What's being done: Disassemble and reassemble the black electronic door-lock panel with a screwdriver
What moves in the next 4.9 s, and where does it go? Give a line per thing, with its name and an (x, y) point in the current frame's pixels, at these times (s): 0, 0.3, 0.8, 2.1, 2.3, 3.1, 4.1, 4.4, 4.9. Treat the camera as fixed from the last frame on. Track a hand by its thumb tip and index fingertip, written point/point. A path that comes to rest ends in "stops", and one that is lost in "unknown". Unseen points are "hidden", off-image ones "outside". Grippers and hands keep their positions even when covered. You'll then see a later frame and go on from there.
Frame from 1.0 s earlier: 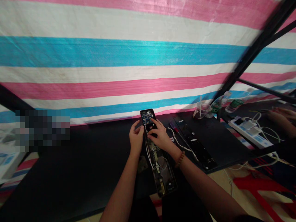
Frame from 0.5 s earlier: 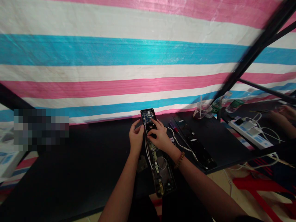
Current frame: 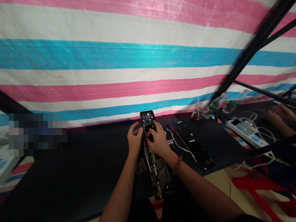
white connector cable: (180, 147) (180, 147) (180, 147) hidden hidden hidden (177, 143) (174, 143) (170, 131)
left hand: (143, 128)/(139, 122) (141, 128)/(140, 126) (146, 136)/(147, 134) (144, 128)/(142, 124) (147, 130)/(142, 123) (149, 131)/(143, 122) (146, 130)/(142, 121) stops
right hand: (148, 138)/(147, 134) (146, 133)/(143, 130) (144, 131)/(143, 129) (149, 125)/(145, 126) (148, 125)/(145, 126) (146, 124)/(145, 126) (169, 125)/(168, 125) (161, 126)/(161, 126) (156, 122)/(155, 124)

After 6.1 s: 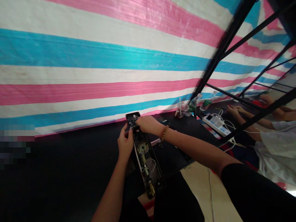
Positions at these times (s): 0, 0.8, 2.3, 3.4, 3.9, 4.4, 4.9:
purple and red handled screwdriver: (162, 132) (162, 132) (162, 132) (165, 134) (194, 148) (196, 143) (187, 141)
white connector cable: (140, 126) (162, 136) (162, 136) (162, 136) (162, 136) (162, 136) (163, 142)
small brass-colored metal plate: (130, 167) (130, 167) (145, 148) (142, 150) stops
left hand: (132, 129)/(128, 123) (124, 141)/(121, 136) (143, 146)/(142, 142) (138, 162)/(133, 156) (142, 163)/(135, 154) (178, 165)/(178, 153) (176, 162)/(181, 153)
right hand: (140, 125)/(139, 125) (160, 147)/(155, 142) (156, 149)/(151, 146) (160, 130)/(161, 130) (187, 144)/(189, 148) (190, 142)/(189, 142) (185, 143)/(184, 138)

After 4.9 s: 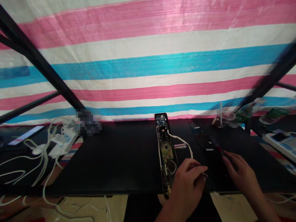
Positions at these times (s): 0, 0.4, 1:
black lock back cover plate: (209, 152) (208, 154) (204, 158)
white connector cable: (189, 149) (184, 153) (174, 151)
left hand: (203, 177)/(211, 169) (190, 172)/(192, 163) (173, 173)/(174, 167)
right hand: (222, 159)/(221, 153) (219, 173)/(221, 163) (212, 179)/(210, 180)

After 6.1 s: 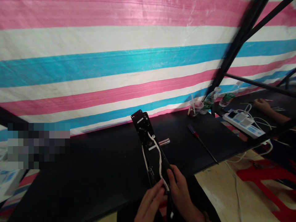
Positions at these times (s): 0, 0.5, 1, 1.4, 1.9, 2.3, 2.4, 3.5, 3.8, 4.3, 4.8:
purple and red handled screwdriver: (200, 141) (200, 141) (200, 141) (200, 141) (200, 141) (200, 141) (200, 141) (200, 141) (200, 141) (200, 141) (193, 140)
white connector cable: hidden (151, 159) (153, 162) (155, 168) stops
right hand: (168, 169)/(164, 170) (170, 176)/(167, 166) (167, 177)/(164, 163) (163, 177)/(163, 161) (164, 185)/(158, 174) (166, 190)/(157, 191) (164, 187)/(158, 187) (163, 189)/(160, 186) (164, 188)/(160, 186) (188, 155)/(188, 148) (190, 137)/(191, 139)

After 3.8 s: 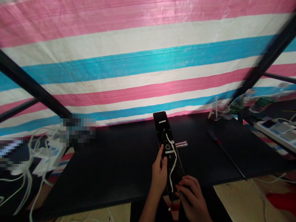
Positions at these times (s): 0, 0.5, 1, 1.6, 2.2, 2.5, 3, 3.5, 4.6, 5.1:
purple and red handled screwdriver: (224, 150) (224, 150) (215, 146) (204, 139) (219, 157) (223, 158) (213, 161) (211, 161) (235, 176) hidden
small black screw: hidden hidden hidden hidden hidden hidden (168, 167) (167, 168) (177, 196) (183, 202)
left hand: (165, 156)/(163, 145) (166, 157)/(159, 145) (164, 155)/(158, 144) (144, 153)/(142, 150) (144, 149)/(143, 147) (145, 148)/(145, 147) (168, 170)/(166, 170) (168, 172)/(166, 173) (176, 195)/(170, 192) (179, 202)/(174, 198)
right hand: (181, 191)/(176, 188) (209, 161)/(209, 154) (211, 142)/(212, 145) (195, 136)/(194, 135) (210, 154)/(206, 154) (214, 155)/(210, 154) (207, 159)/(202, 162) (207, 160)/(202, 163) (226, 179)/(219, 185) unknown

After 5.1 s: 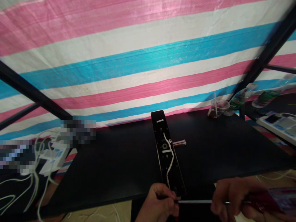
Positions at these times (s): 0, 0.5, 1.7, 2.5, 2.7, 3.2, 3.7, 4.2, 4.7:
purple and red handled screwdriver: hidden hidden (184, 138) (198, 141) (203, 143) (207, 144) (216, 151) (185, 140) (180, 141)
small black screw: (177, 202) (167, 192) hidden (159, 148) (160, 150) (161, 153) (159, 158) hidden hidden
left hand: (172, 201)/(169, 197) (164, 191)/(162, 192) (161, 151)/(156, 143) (159, 152)/(160, 150) (160, 154)/(161, 150) (160, 155)/(163, 152) (160, 160)/(163, 156) (161, 151)/(156, 142) (162, 151)/(157, 142)

